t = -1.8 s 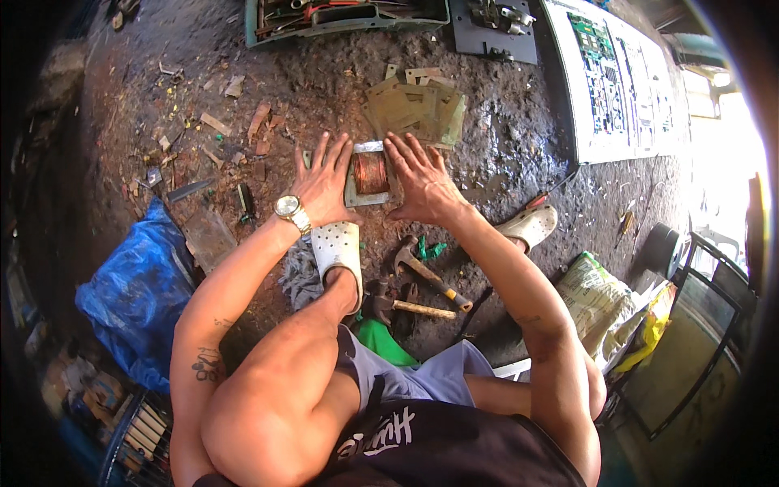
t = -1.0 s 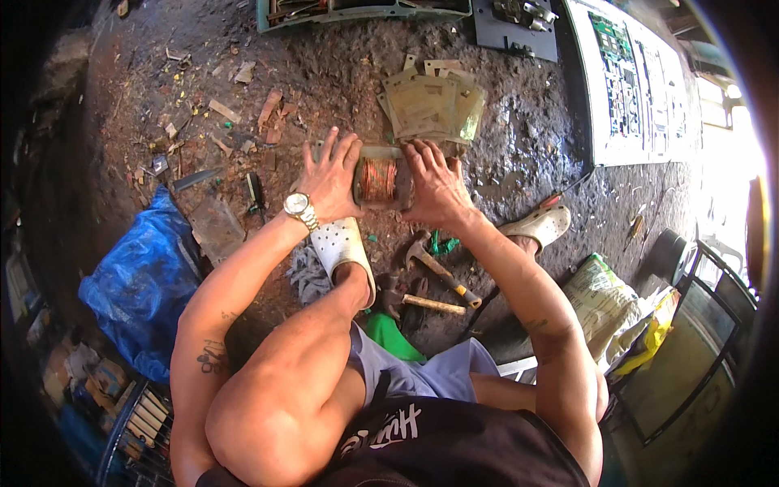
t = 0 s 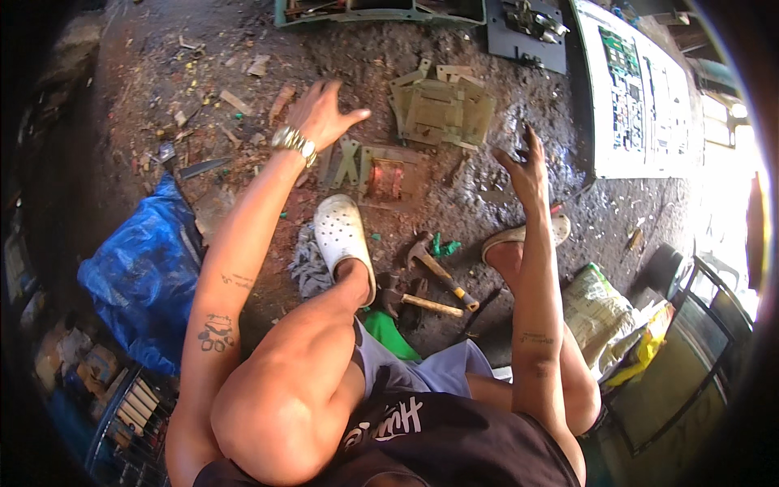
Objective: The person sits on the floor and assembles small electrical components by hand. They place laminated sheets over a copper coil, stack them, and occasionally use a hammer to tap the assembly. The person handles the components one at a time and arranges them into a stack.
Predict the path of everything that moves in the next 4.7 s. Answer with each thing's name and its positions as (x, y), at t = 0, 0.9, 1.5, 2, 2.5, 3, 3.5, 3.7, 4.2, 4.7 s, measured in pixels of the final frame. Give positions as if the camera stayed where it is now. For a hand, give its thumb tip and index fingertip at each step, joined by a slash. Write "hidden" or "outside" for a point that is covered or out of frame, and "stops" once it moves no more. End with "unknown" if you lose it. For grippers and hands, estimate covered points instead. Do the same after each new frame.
small bunch of lamination strips: (343, 163) (343, 115) (442, 100) (442, 100) hidden hidden hidden hidden hidden hidden
E-shaped lamination sheet: hidden hidden (397, 178) (417, 178) (454, 102) stops
E-shaped lamination sheet: hidden hidden hidden hidden hidden hidden hidden (369, 177) (367, 176) (347, 174)
left hand: (370, 122)/(333, 85) (353, 111)/(345, 102) (348, 200)/(356, 131) (355, 210)/(363, 139) (361, 207)/(364, 137) (365, 208)/(366, 135) (358, 213)/(359, 141) (353, 214)/(355, 140) (360, 168)/(352, 170) (334, 161)/(333, 162)
right hand: (494, 151)/(526, 123) (466, 189)/(480, 169) (404, 214)/(405, 141) (429, 214)/(430, 144) (420, 208)/(421, 128) (409, 205)/(406, 129) (416, 213)/(412, 141) (416, 213)/(412, 141) (411, 169)/(419, 164) (414, 176)/(421, 171)

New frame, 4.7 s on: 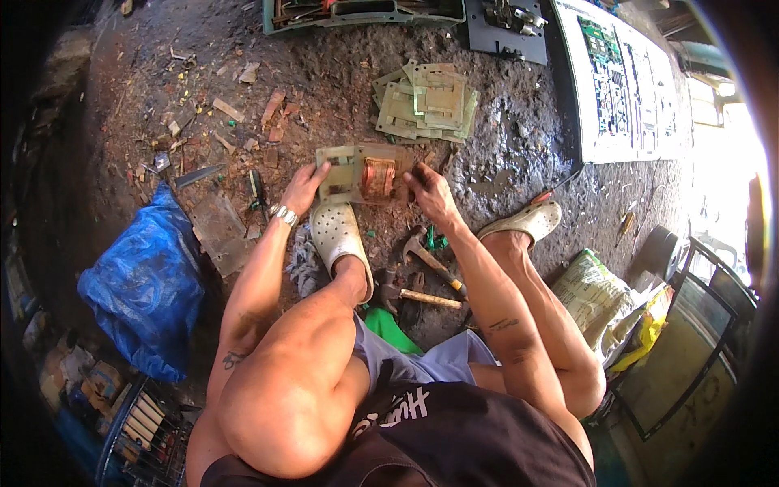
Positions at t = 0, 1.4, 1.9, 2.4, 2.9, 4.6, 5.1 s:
copper coil transformer with laminated core: (380, 177) (377, 169) (403, 174) (392, 175) (389, 171) (383, 168) (400, 181)
E-shaped lamination sheet: (340, 174) (428, 98) (428, 98) (428, 98) hidden hidden hidden
E-shaped lamination sheet: hidden (367, 167) (304, 161) (342, 130) (421, 100) hidden hidden
thin lamination strips: hidden hidden (348, 171) (348, 171) (378, 143) hidden hidden
left hand: (325, 162)/(325, 164) (351, 156)/(347, 154) (287, 151)/(288, 152) (328, 113)/(323, 107) (392, 149)/(358, 152) (322, 155)/(316, 153) (355, 172)/(341, 154)
right hand: (405, 172)/(411, 167) (400, 164)/(406, 162) (417, 184)/(419, 179) (408, 187)/(413, 173) (394, 177)/(394, 181) (384, 166)/(410, 157) (409, 167)/(420, 154)

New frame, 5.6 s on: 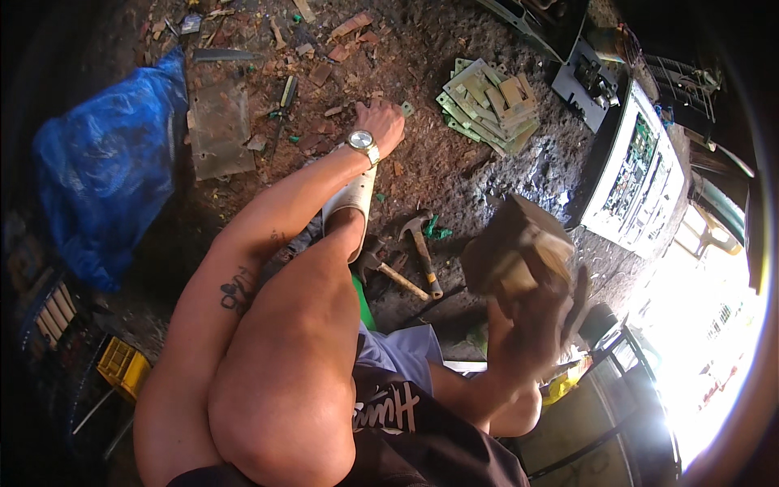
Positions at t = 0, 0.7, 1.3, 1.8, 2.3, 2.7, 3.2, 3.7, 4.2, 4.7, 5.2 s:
copper coil transformer with laminated core: (517, 250) (437, 191) (438, 192) (436, 192) (436, 186) (443, 193) (435, 207) (436, 204) (438, 195) (441, 188) (455, 209)
narrow lamination strip with holes: (397, 112) (399, 109) (514, 101) (514, 101) (514, 101) (514, 101) (514, 101) hidden hidden hidden hidden
narrow lamination strips: hidden hidden (393, 175) (400, 180) (389, 179) (359, 130) (374, 135) (474, 71) hidden hidden hidden
left hand: (398, 137)/(387, 116) (396, 127)/(389, 112) (417, 156)/(421, 143) (402, 172)/(411, 157) (385, 182)/(382, 171) (352, 113)/(348, 110) (369, 118)/(366, 114) (461, 84)/(448, 72) (373, 184)/(377, 178) (379, 182)/(374, 180) (448, 75)/(435, 54)
right hand: (544, 275)/(540, 251) (450, 190)/(468, 183) (449, 192)/(462, 181) (445, 192)/(458, 180) (444, 193)/(459, 179) (452, 212)/(465, 197) (433, 238)/(448, 229) (434, 236)/(448, 227) (445, 215)/(456, 207) (444, 195)/(460, 182) (478, 218)/(485, 211)

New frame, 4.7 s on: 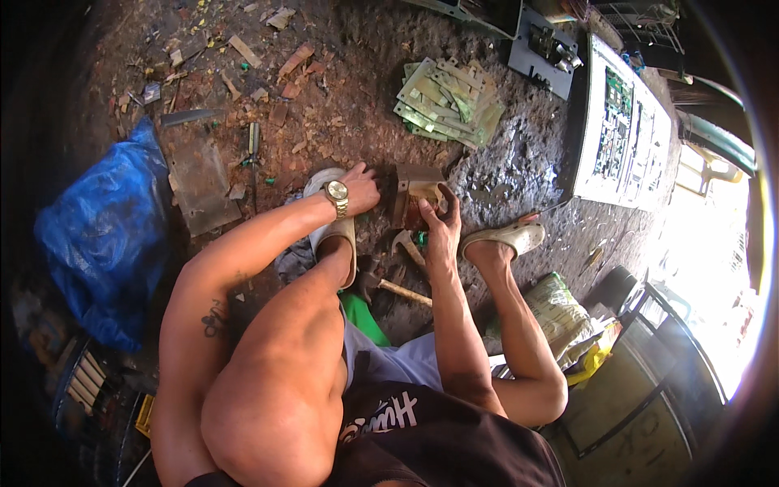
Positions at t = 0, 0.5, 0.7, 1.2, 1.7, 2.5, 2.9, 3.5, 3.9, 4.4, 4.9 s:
copper coil transformer with laminated core: (420, 196) (433, 216) (463, 241) (419, 180) (413, 165) (413, 188) (412, 186) (373, 137) (366, 137) (353, 136) (389, 168)
claw hammer with yellow and black handle: (413, 251) (413, 251) (413, 251) (413, 251) (413, 251) (413, 251) (413, 251) (417, 255) (418, 257) (413, 254) (483, 233)
left hand: (361, 203)/(357, 202) (397, 85)/(382, 67) (323, 96)/(315, 96) (319, 120)/(319, 123) (318, 136)/(319, 137) (352, 180)/(346, 179) (349, 180)/(343, 186) (356, 155)/(357, 166) (348, 152)/(350, 153) (316, 139)/(313, 134) (349, 174)/(356, 150)
right hand: (423, 202)/(438, 185) (456, 220)/(463, 210) (513, 261)/(519, 244) (424, 158)/(453, 154) (405, 207)/(451, 181) (392, 209)/(416, 199) (395, 205)/(415, 198) (363, 189)/(364, 166) (421, 264)/(432, 252) (412, 271)/(425, 255) (459, 244)/(453, 244)

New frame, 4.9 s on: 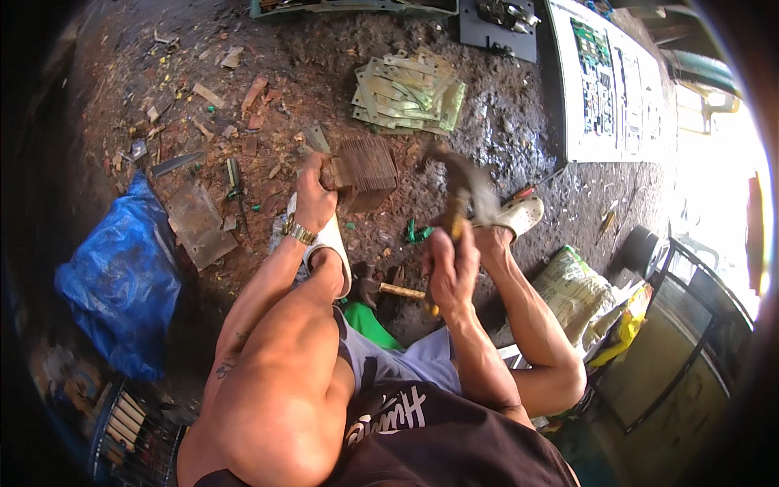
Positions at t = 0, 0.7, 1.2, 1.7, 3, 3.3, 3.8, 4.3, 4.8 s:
copper coil transformer with laminated core: (362, 173) (373, 200) (371, 211) (368, 220) (361, 217) (356, 211) (356, 213) (360, 211) (360, 206)
claw hammer with yellow and black handle: (455, 219) (427, 199) (435, 219) (427, 201) (438, 190) (455, 211) (480, 207) (438, 219) (422, 202)
left hand: (324, 187)/(326, 162) (336, 199)/(344, 177) (345, 215)/(338, 193) (331, 218)/(342, 195) (338, 222)/(331, 196) (326, 208)/(322, 187) (334, 217)/(324, 191) (332, 216)/(331, 192) (326, 216)/(333, 188)
right hand: (435, 235)/(433, 236) (428, 228)/(437, 219) (429, 249)/(433, 241) (440, 223)/(449, 216) (441, 209)/(447, 200) (436, 216)/(439, 201) (438, 224)/(442, 226) (432, 231)/(437, 221) (421, 209)/(421, 194)

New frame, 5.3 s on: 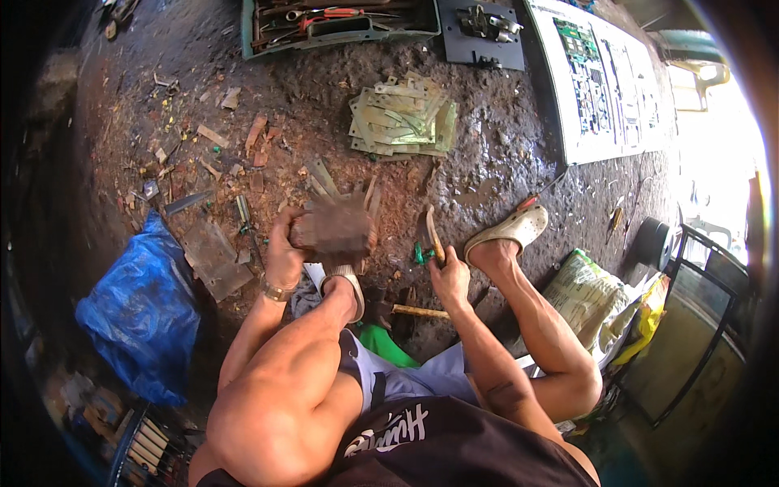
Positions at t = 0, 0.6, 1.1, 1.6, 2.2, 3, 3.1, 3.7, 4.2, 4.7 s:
copper coil transformer with laminated core: (332, 228) (274, 236) (262, 228) (257, 218) (271, 197) stops
claw hammer with yellow and black handle: (437, 243) (445, 265) (445, 265) (445, 265) (445, 265) (445, 265) (445, 265) (445, 265) (445, 265) hidden
bunch of loose lamination strips: (338, 186) (338, 186) (313, 197) (303, 195) (333, 227) (343, 216) (347, 215) (342, 208) (319, 203) (338, 189)
left hand: (311, 242)/(305, 217) (266, 258)/(279, 245) (275, 255)/(271, 249) (247, 233)/(231, 225) (240, 199)/(235, 200) (245, 194)/(229, 187) (245, 194)/(231, 186) (243, 196)/(226, 189) stops
right hand: (432, 263)/(442, 257) (329, 232)/(309, 194) (363, 216)/(367, 217) (324, 208)/(341, 173) (330, 206)/(334, 181) (358, 219)/(397, 220) (363, 218)/(397, 219) (374, 188)/(399, 188) (351, 199)/(366, 179) (359, 189)/(373, 173)

